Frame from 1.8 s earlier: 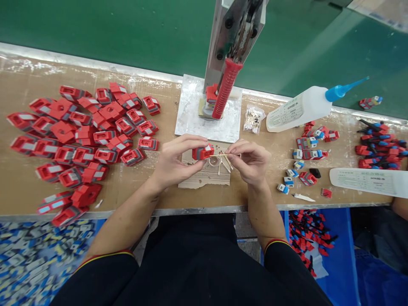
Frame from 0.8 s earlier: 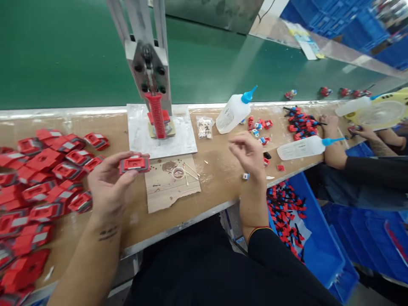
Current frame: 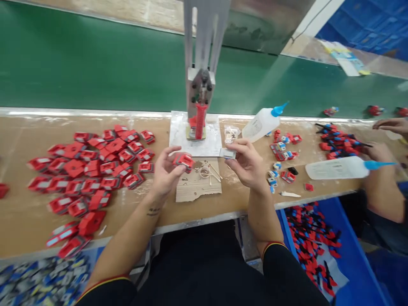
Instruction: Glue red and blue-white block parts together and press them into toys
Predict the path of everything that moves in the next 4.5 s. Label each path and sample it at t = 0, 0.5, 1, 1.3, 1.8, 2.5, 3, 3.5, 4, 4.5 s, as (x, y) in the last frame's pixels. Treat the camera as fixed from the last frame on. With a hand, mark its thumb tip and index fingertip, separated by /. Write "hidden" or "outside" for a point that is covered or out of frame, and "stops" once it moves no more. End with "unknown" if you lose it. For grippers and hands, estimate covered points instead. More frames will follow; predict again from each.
red press lever handle: (200, 121) (200, 121) (200, 121) (200, 121) (200, 121) (200, 121) (200, 121) (200, 121) outside outside
red toy hull block: (183, 161) (188, 165) (188, 165) (184, 161) (189, 168) (179, 161) (187, 139) (193, 138) (193, 136) (176, 159)
blue-white toy cabin block: (228, 153) (200, 156) (197, 165) (192, 165) (192, 179) (182, 173) hidden hidden hidden (177, 172)
assembled red and blue-white toy: (193, 124) (193, 124) (193, 124) (193, 124) (193, 124) (193, 124) (194, 124) (195, 123) (196, 123) (174, 142)
left hand: (186, 166)/(178, 149) (186, 164)/(190, 155) (191, 166)/(192, 157) (190, 167)/(184, 153) (196, 192)/(191, 164) (186, 178)/(182, 154) (190, 150)/(197, 133) (198, 148)/(206, 132) (198, 147)/(199, 135) (180, 177)/(184, 157)
right hand: (226, 159)/(223, 148) (202, 166)/(189, 165) (193, 177)/(192, 156) (190, 173)/(189, 161) (191, 190)/(191, 156) (202, 175)/(200, 147) (193, 148)/(186, 132) (192, 144)/(188, 133) outside (210, 145)/(206, 133)

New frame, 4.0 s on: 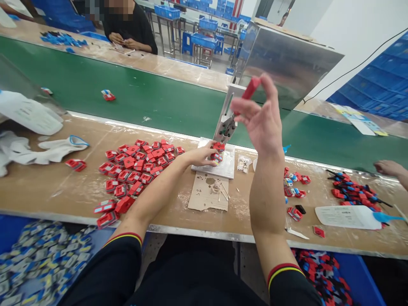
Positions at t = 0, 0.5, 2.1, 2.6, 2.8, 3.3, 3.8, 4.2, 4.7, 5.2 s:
red press lever handle: (249, 92) (248, 85) (248, 85) (249, 85) (249, 99) (242, 120) (230, 146) stops
red toy hull block: (214, 157) (202, 168) (205, 140) (218, 144) stops
blue-white toy cabin block: hidden (201, 177) hidden (217, 154) (219, 156) stops
assembled red and blue-white toy: (219, 148) (204, 156) (252, 135) stops
left hand: (216, 166)/(219, 158) (201, 182)/(206, 169) (209, 151)/(207, 140) (216, 154)/(216, 137) (217, 155)/(216, 138) (218, 154)/(216, 139) (218, 155)/(216, 141) (219, 156)/(219, 145) stops
right hand: (263, 104)/(250, 78) (229, 162)/(227, 154) (259, 119)/(260, 110) (237, 96)/(248, 73) (235, 106)/(247, 89) (236, 126)/(242, 110) (231, 152)/(230, 142) (232, 141)/(238, 148) (231, 143)/(238, 149) (229, 147)/(237, 151)

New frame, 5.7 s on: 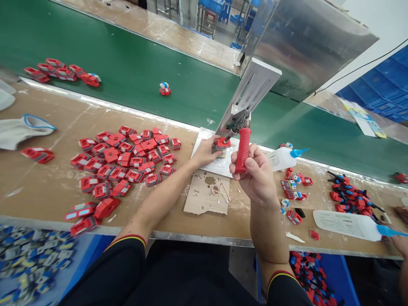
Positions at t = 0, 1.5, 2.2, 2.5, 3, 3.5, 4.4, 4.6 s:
red press lever handle: (243, 150) (229, 146) stops
thin glue swab: hidden hidden hidden (216, 193) (225, 187) (222, 185) (223, 188) (218, 188)
red toy hull block: hidden hidden (174, 143) (174, 144) (204, 172) (214, 186) (208, 181) (206, 179)
left hand: (223, 152)/(223, 141) (223, 150)/(223, 141) (175, 145)/(180, 144) (179, 142)/(174, 134) (209, 180)/(205, 163) (220, 194)/(217, 182) (214, 187)/(211, 177) (211, 185)/(210, 175)
right hand: (248, 156)/(252, 157) (224, 156)/(231, 154) (229, 190)/(231, 188) (220, 193)/(220, 195) (229, 184)/(233, 186) (231, 184)/(235, 187) (225, 187)/(228, 190) (220, 187)/(222, 192)

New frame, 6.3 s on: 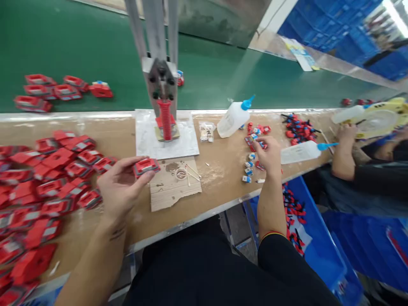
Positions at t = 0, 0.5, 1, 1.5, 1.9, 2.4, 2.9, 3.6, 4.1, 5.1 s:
red toy hull block: (146, 167) (151, 167) (177, 188) (172, 196) (174, 210) (214, 160) (226, 146) (223, 147) (185, 189) (150, 115)
blue-white toy cabin block: (252, 156) (255, 156) (210, 182) (184, 190) (181, 200) (224, 154) (233, 140) (230, 141) hidden hidden
bunch of red hull blocks: (50, 92) (50, 92) (50, 92) (50, 92) (50, 92) (50, 92) (127, 99) (64, 141) (80, 146) (80, 146)
left hand: (157, 168)/(145, 157) (157, 166)/(146, 157) (189, 196)/(184, 177) (182, 197)/(179, 184) (182, 209)/(181, 199) (152, 160)/(127, 114) (139, 94)/(141, 86) (106, 145)/(110, 140) (194, 191)/(196, 175) (166, 117)/(160, 123)
right hand: (254, 140)/(252, 142) (252, 159)/(250, 154) (215, 192)/(201, 173) (177, 202)/(175, 184) (178, 217)/(171, 199) (218, 163)/(212, 147) (231, 144)/(227, 138) (229, 143)/(223, 137) (195, 174)/(165, 179) (177, 151)/(158, 136)

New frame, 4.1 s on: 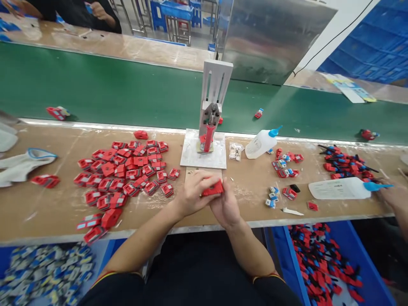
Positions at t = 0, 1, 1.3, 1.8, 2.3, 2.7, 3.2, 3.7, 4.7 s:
red press lever handle: (208, 139) (212, 138) (222, 56) (224, 61) stops
red toy hull block: (203, 140) (203, 140) (203, 140) (209, 139) (250, 156) (259, 172) (239, 164) (235, 159) (245, 133)
blue-white toy cabin block: hidden hidden hidden hidden (253, 165) (261, 183) (245, 171) (240, 165) (248, 130)
red toy hull block: (213, 189) (193, 134) (193, 133) (194, 134) (188, 143) (191, 148) (191, 150) (190, 144) (205, 136)
left hand: (219, 193)/(222, 180) (206, 136)/(201, 139) (206, 137)/(202, 139) (206, 136)/(200, 138) (192, 150)/(189, 138) (193, 154)/(191, 141) (192, 156)/(190, 143) (192, 152)/(190, 139) (207, 145)/(206, 135)
right hand: (223, 177)/(200, 179) (216, 156)/(204, 147) (255, 31)/(230, 9) (204, 143)/(209, 135) (244, 159)/(238, 155) (253, 174)/(240, 153) (233, 170)/(236, 154) (239, 163)/(238, 160) (238, 53)/(234, 36)

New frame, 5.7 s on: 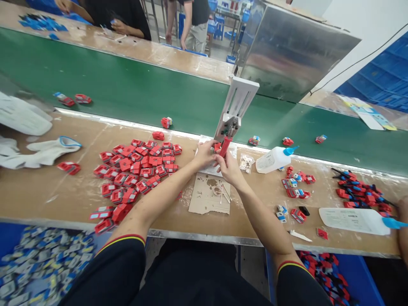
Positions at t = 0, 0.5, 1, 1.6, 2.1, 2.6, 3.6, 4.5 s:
thin glue swab: (226, 192) (226, 192) (222, 193) (223, 190) (236, 182) (226, 183) (225, 183) (220, 188)
red toy hull block: hidden (180, 150) (202, 166) (201, 168) (210, 177) (215, 184) (212, 184) (208, 177)
left hand: (220, 155)/(221, 145) (175, 154)/(181, 150) (210, 168)/(206, 158) (198, 167)/(202, 160) (215, 183)/(213, 174) (219, 192)/(221, 180) (216, 189)/(219, 179) (211, 181)/(213, 174)
right hand: (214, 154)/(216, 154) (240, 171)/(236, 170) (222, 191)/(220, 194) (221, 190)/(223, 192) (242, 180)/(247, 183) (231, 182)/(235, 185) (231, 181)/(234, 183) (221, 186)/(223, 190)

